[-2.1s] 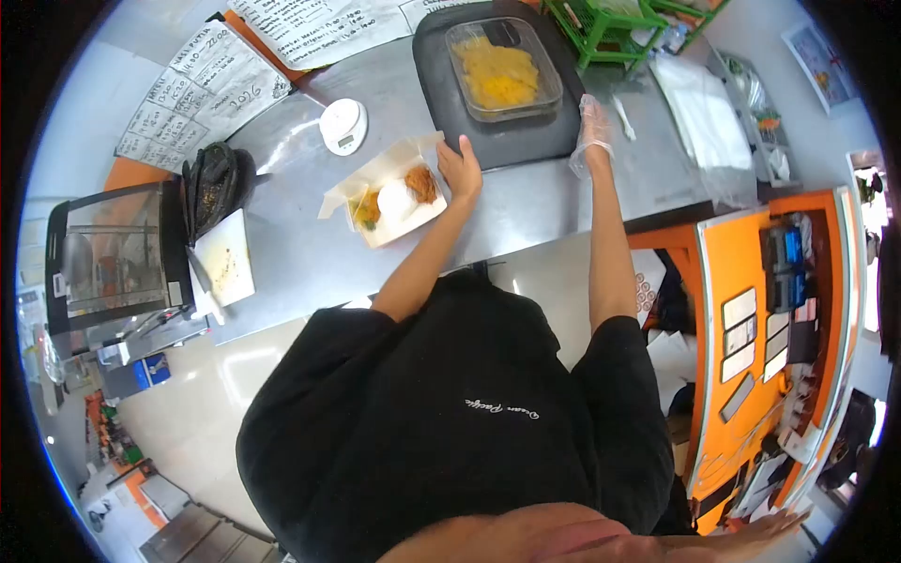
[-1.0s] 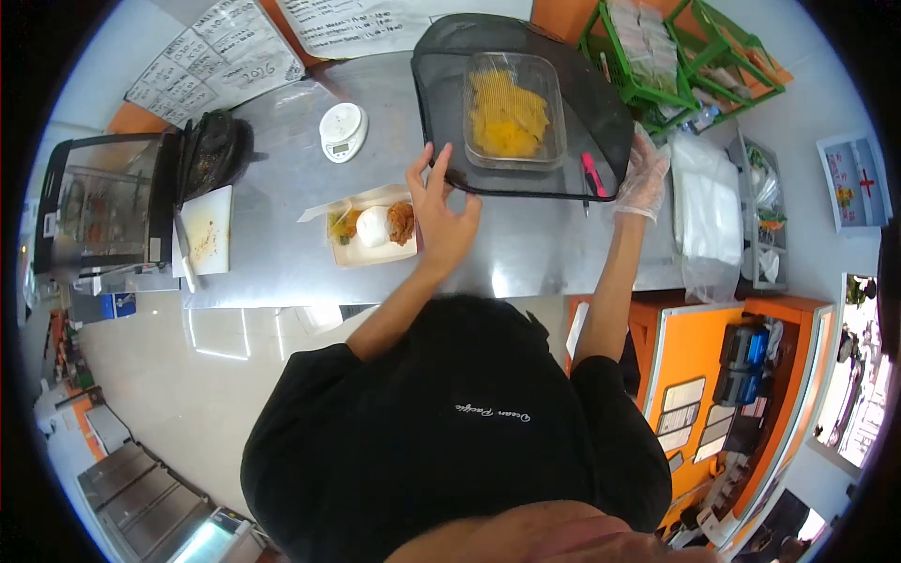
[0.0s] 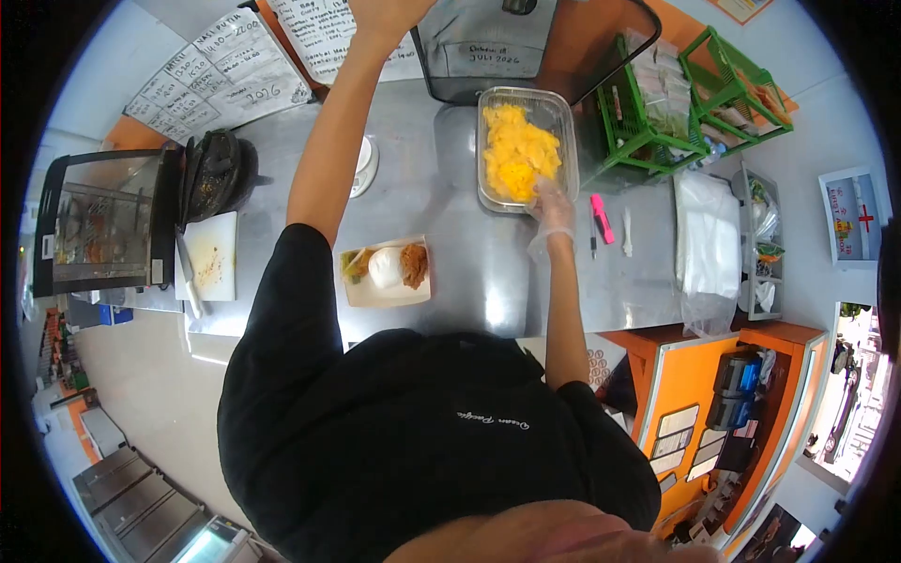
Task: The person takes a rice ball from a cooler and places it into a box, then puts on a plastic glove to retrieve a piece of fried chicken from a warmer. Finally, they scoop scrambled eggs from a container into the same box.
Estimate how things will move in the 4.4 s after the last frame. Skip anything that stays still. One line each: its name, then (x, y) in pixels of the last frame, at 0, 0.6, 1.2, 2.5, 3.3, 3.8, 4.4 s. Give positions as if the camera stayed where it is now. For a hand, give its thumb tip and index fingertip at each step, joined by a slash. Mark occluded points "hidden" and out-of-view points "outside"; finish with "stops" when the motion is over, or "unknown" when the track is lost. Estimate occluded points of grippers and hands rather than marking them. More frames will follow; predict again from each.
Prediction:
black mesh food cover: (528, 37) (562, 91) stops
small dark measuring scoop: hidden hidden hidden hidden (512, 168) (532, 146) (517, 165)
clear plastic glove: (552, 214) (542, 202) (536, 148) (533, 137) (539, 191) (567, 173) (545, 190)
left hand: outside (511, 164)/(499, 153) (509, 160)/(501, 157) (501, 156)/(495, 158) (504, 154)/(496, 156) (505, 207)/(501, 200) (492, 205)/(477, 180)
right hand: (542, 180)/(538, 180) (531, 180)/(534, 178) (515, 130)/(546, 114) (521, 115)/(545, 109) (518, 180)/(520, 174) (543, 165)/(543, 153) (527, 177)/(526, 160)

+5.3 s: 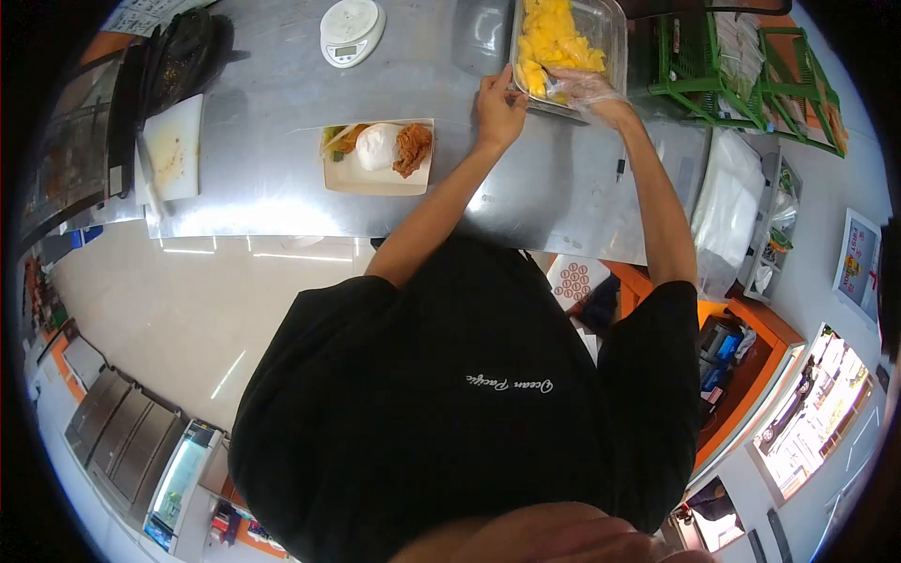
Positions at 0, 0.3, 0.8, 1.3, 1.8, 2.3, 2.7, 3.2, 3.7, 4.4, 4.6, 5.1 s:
small dark measuring scoop: (549, 80) (554, 75) (560, 66) (567, 71) (549, 86) (552, 86) (572, 73) (445, 166) (313, 181) (366, 149) (490, 106) (584, 64)
scoopful of scrambled eggs: hidden hidden (554, 66) (562, 70) (568, 68) (573, 67) (578, 66) (461, 138) (341, 170) stops
clear plastic glove: (584, 91) (590, 97) (601, 109) (601, 107) (576, 105) (584, 109) (607, 121) (522, 195) (382, 213) (448, 205) (542, 179) (611, 114)
left hand: (524, 99)/(509, 68) (530, 103)/(523, 66) (548, 111)/(543, 73) (541, 105)/(529, 69) (542, 114)/(536, 80) (545, 114)/(534, 77) (541, 117)/(534, 81) (307, 205)/(306, 198) (313, 185)/(310, 176) (309, 186)/(311, 177) (308, 188)/(310, 178) (512, 171)/(513, 151)
right hand: (558, 89)/(547, 72) (565, 82)/(555, 70) (579, 84)/(572, 70) (578, 90)/(583, 67) (555, 89)/(552, 73) (563, 89)/(558, 73) (590, 94)/(591, 79) (488, 184)/(486, 150) (372, 199)/(347, 177) (426, 171)/(436, 149) (535, 150)/(538, 128) (597, 95)/(598, 88)

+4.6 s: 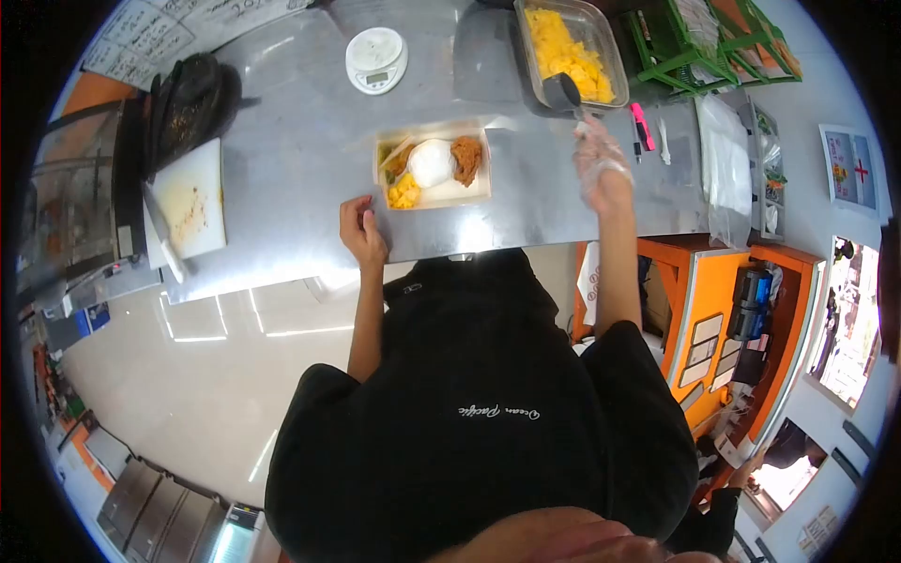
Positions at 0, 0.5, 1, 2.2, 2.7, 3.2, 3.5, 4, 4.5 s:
small dark measuring scoop: (562, 93) (592, 62) (575, 75) (597, 76) (534, 141) (412, 177) (409, 178) (605, 74) (571, 79)
clear plastic glove: (600, 158) (625, 101) (615, 106) (615, 123) (563, 207) (458, 237) (455, 234) (617, 121) (471, 180)
left hand: (369, 208)/(368, 199) (580, 152)/(574, 136) (570, 111)/(548, 86) (584, 182)/(587, 165) (286, 201)/(286, 189) (316, 197)/(313, 188) (315, 196)/(315, 189) (314, 196)/(317, 190) (383, 209)/(346, 182)
right hand: (591, 133)/(584, 116) (611, 86)/(608, 81) (597, 97)/(592, 92) (611, 97)/(604, 90) (546, 186)/(541, 166) (441, 226)/(428, 196) (439, 221)/(428, 191) (602, 98)/(610, 88) (442, 184)/(435, 162)

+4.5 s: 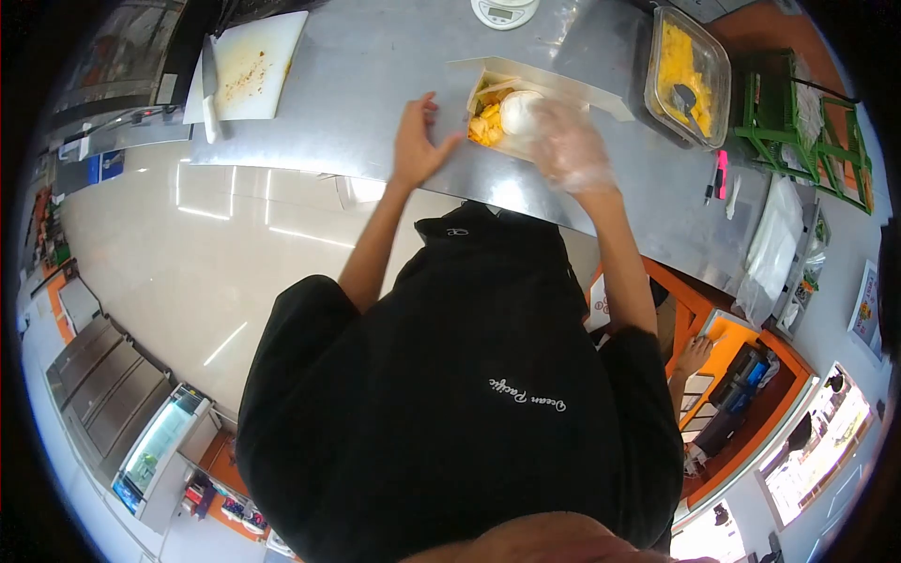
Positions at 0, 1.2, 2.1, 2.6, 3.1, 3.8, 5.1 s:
clear plastic glove: (567, 145) (542, 177) (668, 186) (731, 157) (723, 148) (717, 138) (711, 167)
left hand: (462, 135)/(434, 94) (482, 151)/(471, 123) (468, 112)/(458, 92) (589, 183)/(595, 180) (674, 131)/(663, 108) (673, 133)/(665, 103) (402, 137)/(400, 141)
right hand: (537, 135)/(539, 112) (514, 160)/(522, 147) (663, 161)/(675, 152) (716, 127)/(714, 125) (707, 130)/(705, 126) (705, 122)/(695, 118) (695, 140)/(702, 132)

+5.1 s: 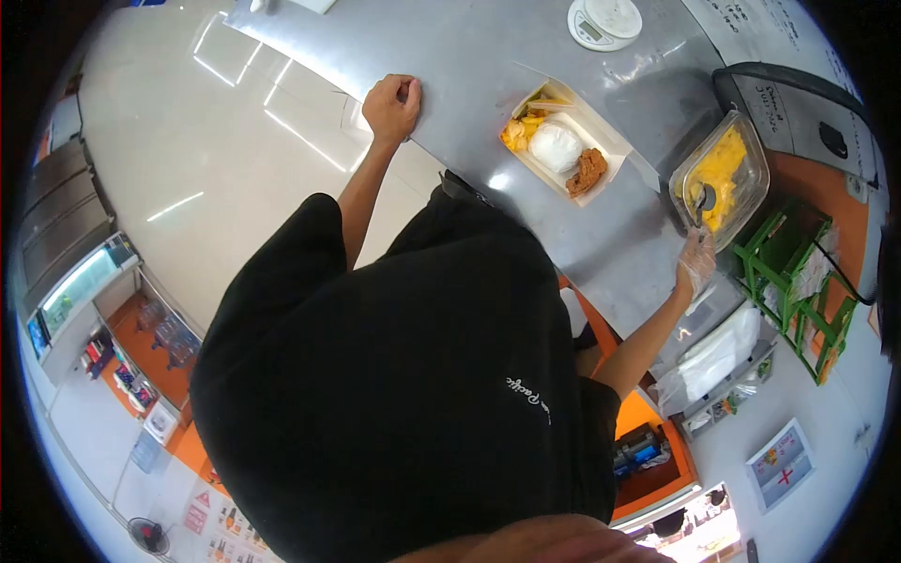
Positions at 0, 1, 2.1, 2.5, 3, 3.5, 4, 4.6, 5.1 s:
small dark measuring scoop: (703, 197) (720, 209) (572, 162) (708, 220) (704, 188) stops
paper meal box with rice and chicken: (560, 146) (560, 146) (560, 146) (560, 146) (573, 171) (565, 168) (572, 172) stops
clear plastic glove: (695, 259) (699, 263) (534, 237) (683, 252) (650, 288) (520, 267) (524, 234) (510, 232) (522, 235)
left hand: (416, 82)/(413, 84) (419, 88)/(417, 90) (421, 94)/(417, 98) (443, 101)/(439, 91) (544, 127)/(568, 115) (531, 119)/(548, 99) (498, 263)/(513, 254) (506, 213)/(512, 209) (503, 229)/(516, 219)
right hand: (694, 228)/(704, 225) (707, 243)/(703, 239) (549, 211)/(568, 193) (701, 228)/(699, 227) (668, 264)/(682, 269) (545, 244)/(540, 222) (542, 209)/(536, 182) (500, 210)/(492, 196) (464, 238)/(484, 235)

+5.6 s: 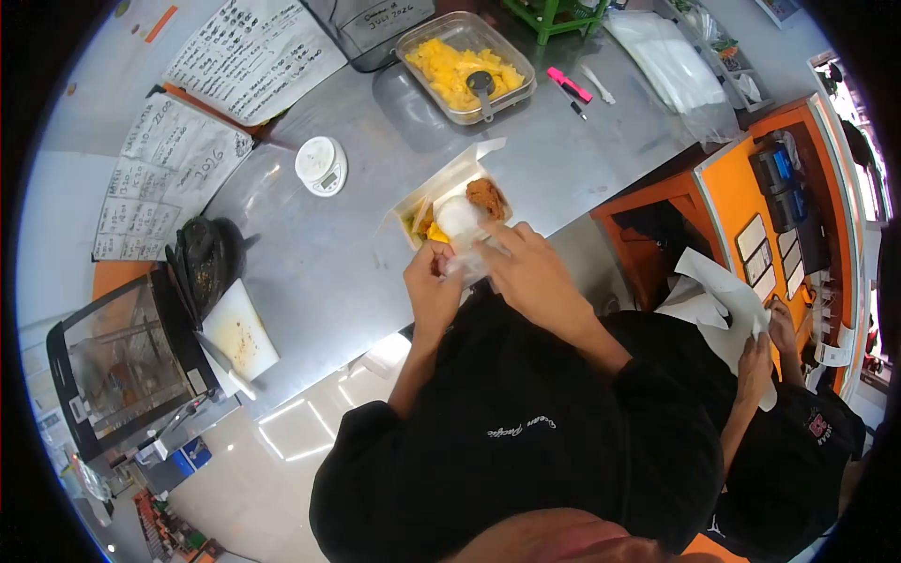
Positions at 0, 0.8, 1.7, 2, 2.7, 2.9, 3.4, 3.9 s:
clear plastic glove: (469, 260) (571, 35) (569, 36) (569, 36) (569, 36) (569, 36) (569, 36) hidden
left hand: (457, 264)/(452, 259) (402, 292)/(396, 279) (386, 219)/(360, 203) (371, 218)/(363, 200) (387, 265)/(393, 265) (394, 323)/(391, 307) (461, 399)/(482, 383) (431, 418)/(416, 394)
right hand: (495, 269)/(483, 248) (576, 25)/(570, 30) (526, 153)/(520, 146) (512, 181)/(499, 181) (479, 296)/(481, 286) (461, 311)/(459, 305) (451, 395)/(440, 363) (424, 432)/(408, 418)

